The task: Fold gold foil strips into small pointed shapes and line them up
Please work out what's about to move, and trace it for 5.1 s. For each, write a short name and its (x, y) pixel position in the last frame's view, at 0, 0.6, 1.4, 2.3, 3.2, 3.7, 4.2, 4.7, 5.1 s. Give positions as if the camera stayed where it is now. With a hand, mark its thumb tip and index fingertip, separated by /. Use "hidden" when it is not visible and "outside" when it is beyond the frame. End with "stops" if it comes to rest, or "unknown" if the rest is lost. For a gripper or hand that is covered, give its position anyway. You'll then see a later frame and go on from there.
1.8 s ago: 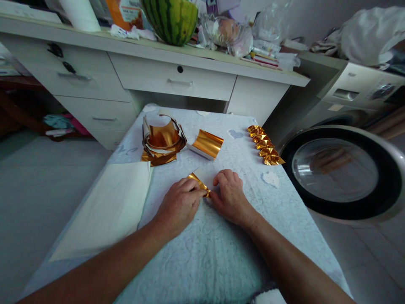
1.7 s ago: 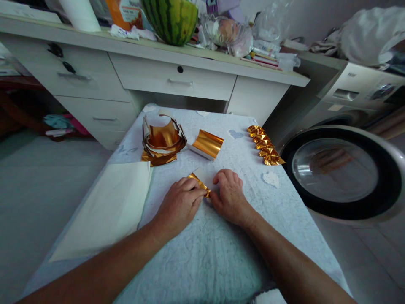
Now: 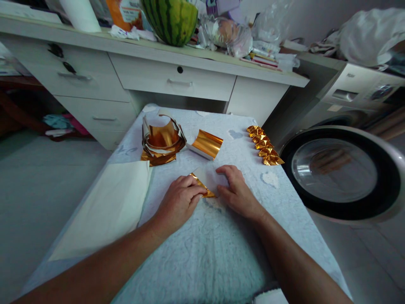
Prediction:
left hand: (201, 194)/(209, 193) (191, 184)/(190, 166) (193, 188)/(197, 177) (192, 195)/(201, 184) (195, 198)/(198, 201) (198, 196)/(197, 198) (192, 195)/(193, 195) (192, 192)/(191, 195) (190, 193)/(190, 196)
right hand: (222, 186)/(216, 173) (210, 195)/(212, 175) (217, 185)/(218, 180) (214, 183)/(215, 179) (217, 189)/(211, 189) (205, 199)/(201, 196) (205, 195)/(203, 196) (202, 191)/(203, 195) (203, 190)/(204, 195)

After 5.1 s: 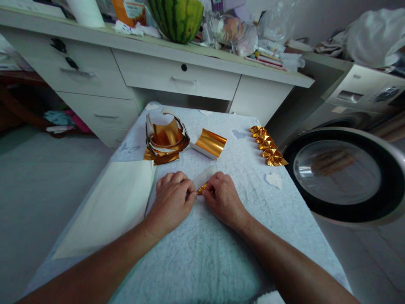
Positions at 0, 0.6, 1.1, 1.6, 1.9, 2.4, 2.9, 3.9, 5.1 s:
left hand: (193, 192)/(193, 195) (186, 191)/(193, 193) (194, 191)/(193, 193) (194, 190)/(193, 193) (194, 191)/(192, 193) (193, 190)/(202, 184) (195, 190)/(202, 187) (194, 191)/(204, 188) (197, 191)/(198, 182)
right hand: (206, 190)/(207, 194) (205, 190)/(206, 194) (206, 191)/(206, 193) (206, 188)/(206, 193) (205, 188)/(206, 193) (206, 188)/(206, 188) (203, 189)/(206, 183) (218, 196)/(205, 172) (219, 182)/(217, 166)

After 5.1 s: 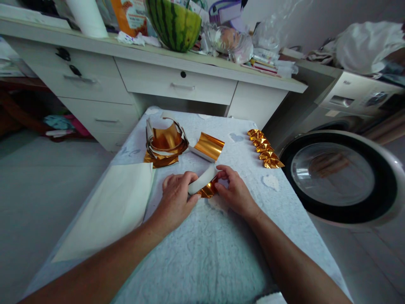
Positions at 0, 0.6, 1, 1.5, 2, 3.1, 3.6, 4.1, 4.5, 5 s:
left hand: (195, 194)/(197, 184) (196, 182)/(191, 173) (191, 179)/(188, 179) (197, 187)/(197, 165) (192, 185)/(199, 169) (197, 198)/(198, 201) (195, 200)/(198, 203) (198, 203)/(199, 202) (197, 199)/(199, 202) (199, 202)/(198, 202)
right hand: (217, 184)/(215, 168) (214, 188)/(217, 187) (210, 191)/(211, 187) (209, 190)/(212, 183) (218, 200)/(202, 190) (204, 202)/(204, 205) (203, 201)/(204, 203) (202, 200)/(203, 202) (204, 199)/(204, 202) (204, 199)/(203, 198)

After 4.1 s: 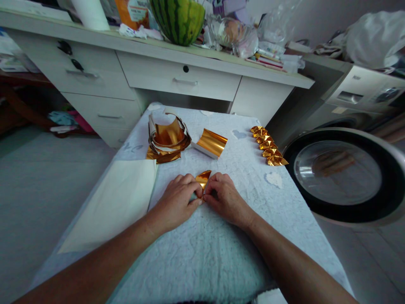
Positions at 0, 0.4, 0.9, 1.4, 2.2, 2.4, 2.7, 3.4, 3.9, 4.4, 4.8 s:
left hand: (200, 199)/(201, 199) (200, 195)/(201, 199) (202, 199)/(200, 199) (202, 199)/(205, 197) (200, 200)/(206, 196) (200, 200)/(206, 197) (199, 200)/(205, 196) (197, 201)/(206, 201) (201, 194)/(203, 196) (197, 193)/(195, 185) (194, 185)/(192, 174)
right hand: (205, 196)/(206, 199) (206, 195)/(206, 198) (206, 196)/(206, 195) (209, 196)/(208, 183) (221, 196)/(209, 179) (216, 196)/(210, 181) (212, 197)/(207, 179) (215, 180)/(207, 173) (211, 178)/(209, 180) (213, 182)/(212, 183) (218, 182)/(217, 181)

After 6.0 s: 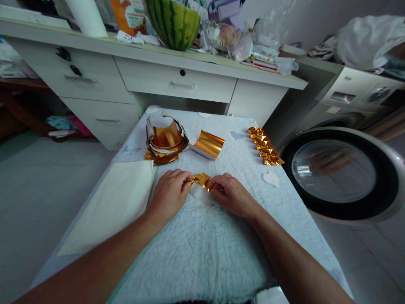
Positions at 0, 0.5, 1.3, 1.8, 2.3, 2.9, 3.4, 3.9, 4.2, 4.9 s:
left hand: (189, 183)/(194, 182) (192, 187)/(203, 187) (202, 204)/(204, 197) (202, 202)/(207, 200) (203, 200)/(206, 201) (202, 196)/(203, 198) (201, 195)/(202, 198) (200, 195)/(202, 197) (200, 195)/(202, 197) (200, 197)/(206, 194)
right hand: (215, 191)/(208, 192) (217, 197)/(208, 195) (210, 202)/(207, 201) (212, 202)/(209, 200) (211, 200)/(208, 202) (217, 196)/(209, 194) (214, 195)/(208, 192) (214, 195)/(208, 193) (214, 194)/(208, 192) (215, 189)/(208, 193)

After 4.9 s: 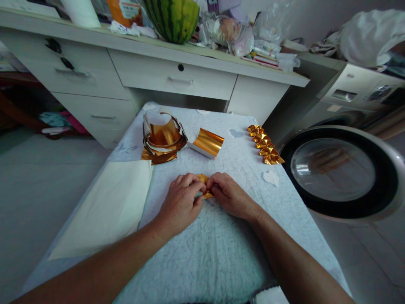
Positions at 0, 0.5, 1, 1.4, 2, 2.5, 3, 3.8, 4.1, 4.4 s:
left hand: (199, 197)/(206, 193) (201, 193)/(204, 193) (200, 196)/(204, 192) (200, 196)/(204, 192) (199, 197)/(204, 193) (198, 198)/(205, 193) (186, 191)/(195, 177) (190, 185)/(194, 184) (190, 183)/(196, 184) (190, 187)/(196, 185)
right hand: (214, 189)/(207, 193) (213, 192)/(207, 193) (211, 193)/(206, 193) (207, 194)/(206, 192) (218, 196)/(206, 192) (211, 198)/(207, 197) stops

